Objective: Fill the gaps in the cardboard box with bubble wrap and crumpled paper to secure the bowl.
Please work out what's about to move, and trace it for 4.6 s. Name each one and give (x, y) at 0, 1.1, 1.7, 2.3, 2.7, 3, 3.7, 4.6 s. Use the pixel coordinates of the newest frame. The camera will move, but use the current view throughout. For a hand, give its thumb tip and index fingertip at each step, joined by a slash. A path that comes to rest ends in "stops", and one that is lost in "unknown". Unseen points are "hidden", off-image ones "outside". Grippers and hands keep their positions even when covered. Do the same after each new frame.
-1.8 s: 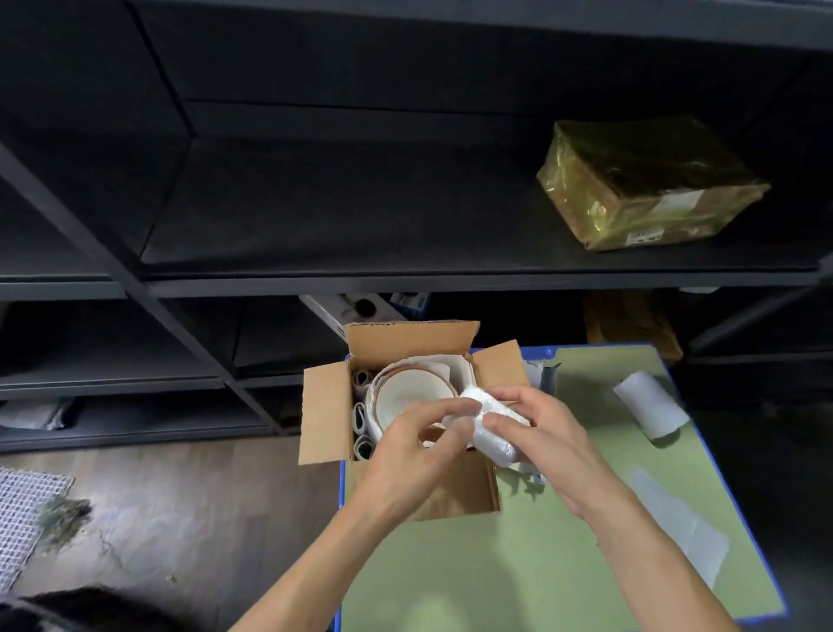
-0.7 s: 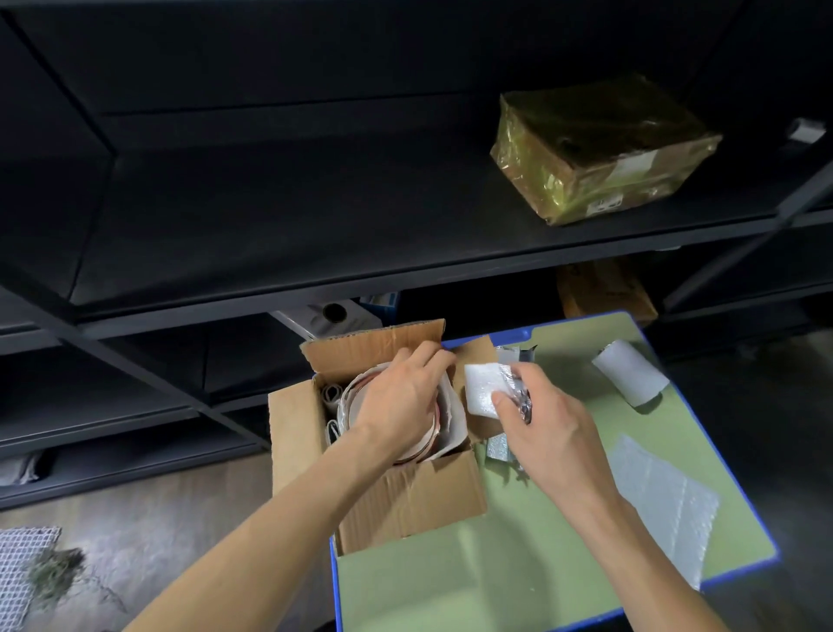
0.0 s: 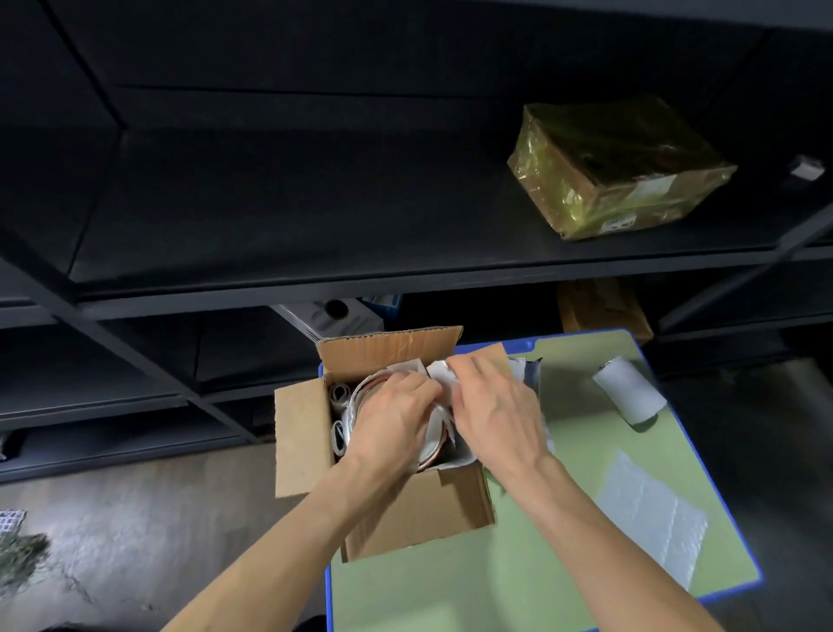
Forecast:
foil bubble wrap strip: (531, 381) (531, 381) (531, 381) (531, 381) (531, 381) (531, 381) (556, 408) (607, 439)
left hand: (426, 412)/(434, 409) (429, 427)/(434, 435) (437, 428)/(443, 424) (432, 425)/(441, 425) (436, 415)/(439, 418) (450, 424)/(468, 394) (575, 465)/(575, 459) (590, 451)/(571, 407)
right hand: (458, 393)/(457, 378) (437, 379)/(442, 382) (455, 407)/(440, 398) (480, 426)/(457, 419) (519, 440)/(499, 440) (567, 447)/(554, 454) (547, 426)/(550, 421) (602, 441)/(605, 454)

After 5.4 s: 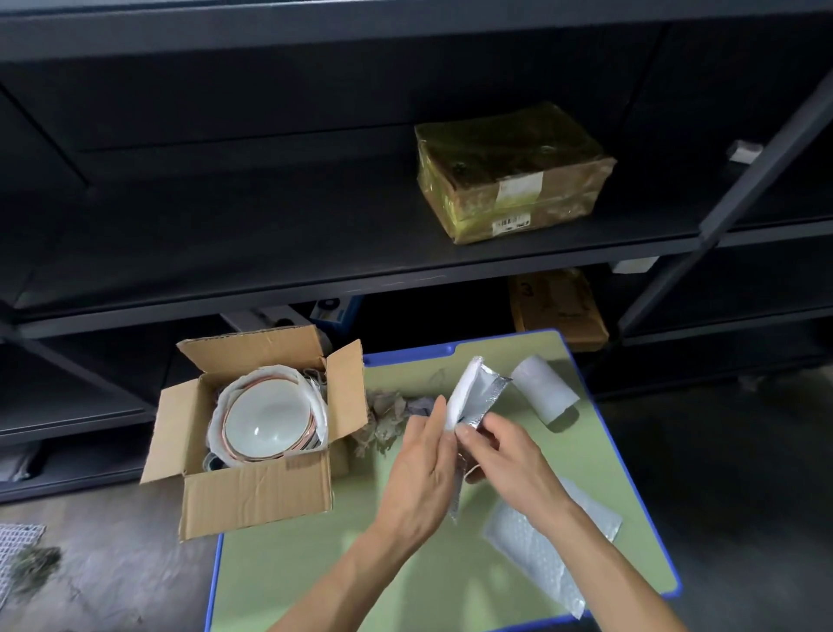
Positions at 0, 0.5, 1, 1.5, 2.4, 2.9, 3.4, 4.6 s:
foil bubble wrap strip: (466, 424) (450, 443) (449, 442) (456, 456) (450, 455) (425, 434) (349, 394) (299, 439)
left hand: (449, 426)/(460, 404) (444, 446)/(450, 435) (451, 438)/(432, 448) (439, 462)/(455, 441) (410, 455)/(439, 431) (402, 443)/(399, 422) (328, 444)/(313, 426) (275, 435)/(278, 437)
right hand: (458, 428)/(464, 448) (459, 436)/(459, 443) (447, 440)/(457, 438) (456, 453)/(453, 441) (440, 466)/(439, 425) (423, 446)/(424, 424) (364, 400)/(340, 382) (324, 433)/(293, 440)

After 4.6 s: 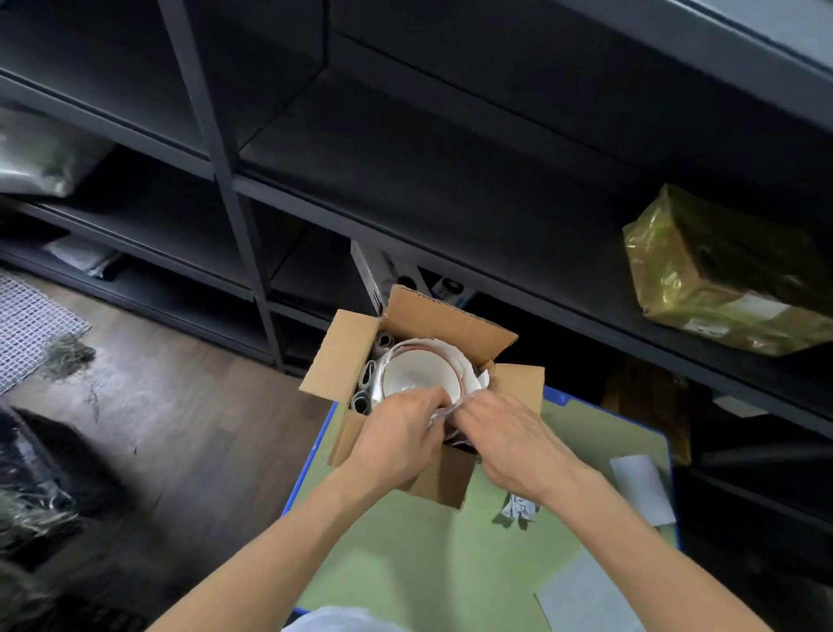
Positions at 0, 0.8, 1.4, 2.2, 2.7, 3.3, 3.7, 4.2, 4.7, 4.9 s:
curled foil bubble wrap roll: (643, 490) (643, 490) (643, 490) (643, 490) (643, 490) (633, 479) (611, 500) (603, 537) (608, 564) (607, 564)
left hand: (439, 415)/(438, 417) (438, 415)/(436, 415) (441, 419)/(441, 415) (488, 456)/(487, 459) (593, 533)/(593, 521) (584, 543)/(588, 521) (606, 517)/(609, 470) (600, 530)/(602, 502) (613, 548)/(604, 530) (601, 546)/(600, 534)
right hand: (486, 441)/(454, 430) (478, 443)/(462, 448) (466, 445)/(469, 463) (547, 513)/(538, 499) (611, 548)/(603, 524) (626, 507)/(656, 485) (627, 528)/(625, 497) (618, 543)/(611, 519) (620, 544)/(618, 546) (618, 553)/(620, 550)

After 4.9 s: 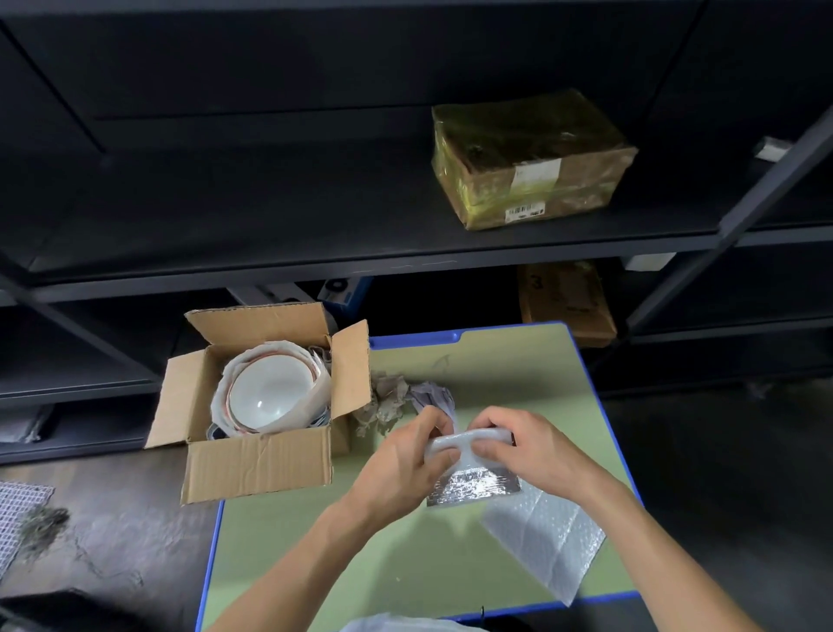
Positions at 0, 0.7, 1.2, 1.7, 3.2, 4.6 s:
curled foil bubble wrap roll: (470, 463) (458, 452) (463, 455) (452, 447) (337, 365) (303, 377)
left hand: (455, 449)/(448, 440) (420, 455)/(437, 442) (453, 468)/(449, 448) (445, 441)/(435, 428) (306, 368)/(306, 371) (294, 392)/(285, 375)
right hand: (477, 447)/(475, 444) (460, 452)/(459, 434) (476, 457)/(471, 443) (465, 438)/(463, 431) (345, 361)/(328, 363) (311, 369)/(302, 374)

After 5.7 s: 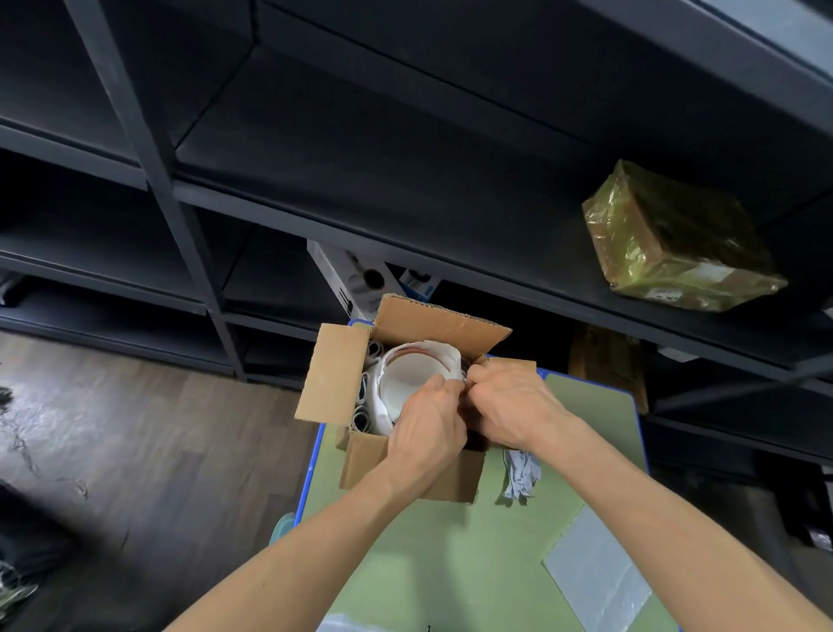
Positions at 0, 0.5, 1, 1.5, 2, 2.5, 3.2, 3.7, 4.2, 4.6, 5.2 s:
crumpled beige paper: (521, 428) (521, 428) (521, 428) (521, 428) (521, 428) (521, 428) (521, 428) (521, 428) (499, 430) (534, 502) (572, 519)
left hand: (444, 409)/(463, 389) (457, 400)/(466, 389) (454, 401)/(463, 385) (452, 404)/(460, 381) (453, 404)/(462, 381) (462, 402)/(467, 383) (515, 465)/(514, 464) (523, 510)/(515, 473) (490, 521)/(467, 482) (530, 530)/(511, 479) (536, 526)/(554, 505)
right hand: (466, 410)/(470, 402) (471, 411)/(473, 403) (484, 411)/(472, 409) (489, 428)/(475, 417) (487, 429)/(482, 437) (483, 437)/(477, 445) (545, 482)/(543, 497) (534, 475)/(522, 443) (500, 464)/(489, 445) (524, 500)/(519, 489) (565, 509)/(564, 497)

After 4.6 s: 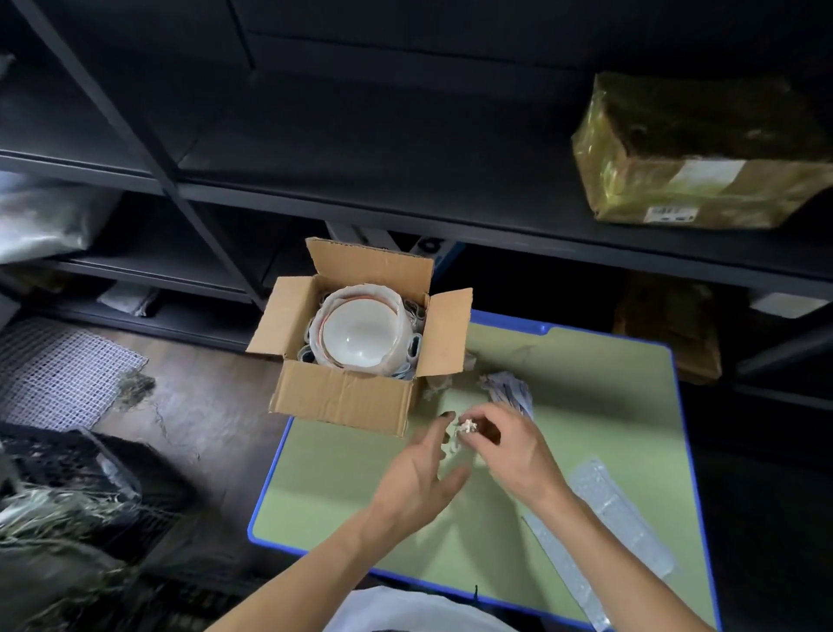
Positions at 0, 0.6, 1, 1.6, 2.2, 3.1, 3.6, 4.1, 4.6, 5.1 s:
crumpled beige paper: (459, 431) (455, 428) (393, 385) (420, 299) (414, 323) stops
left hand: (468, 464)/(457, 417) (441, 446)/(449, 421) (396, 390)/(395, 388) (403, 287)/(417, 286) (396, 301)/(405, 304) (394, 319)/(410, 306) (375, 332)/(408, 307) (421, 345)/(430, 348) (490, 430)/(501, 426) (440, 458)/(446, 428)
right hand: (465, 435)/(459, 424) (474, 431)/(468, 417) (410, 408)/(413, 404) (418, 305)/(428, 294) (427, 326)/(425, 325) (422, 371)/(410, 355) (422, 372)/(410, 368) (445, 371)/(436, 364) (519, 427)/(510, 417) (466, 411)/(457, 379)

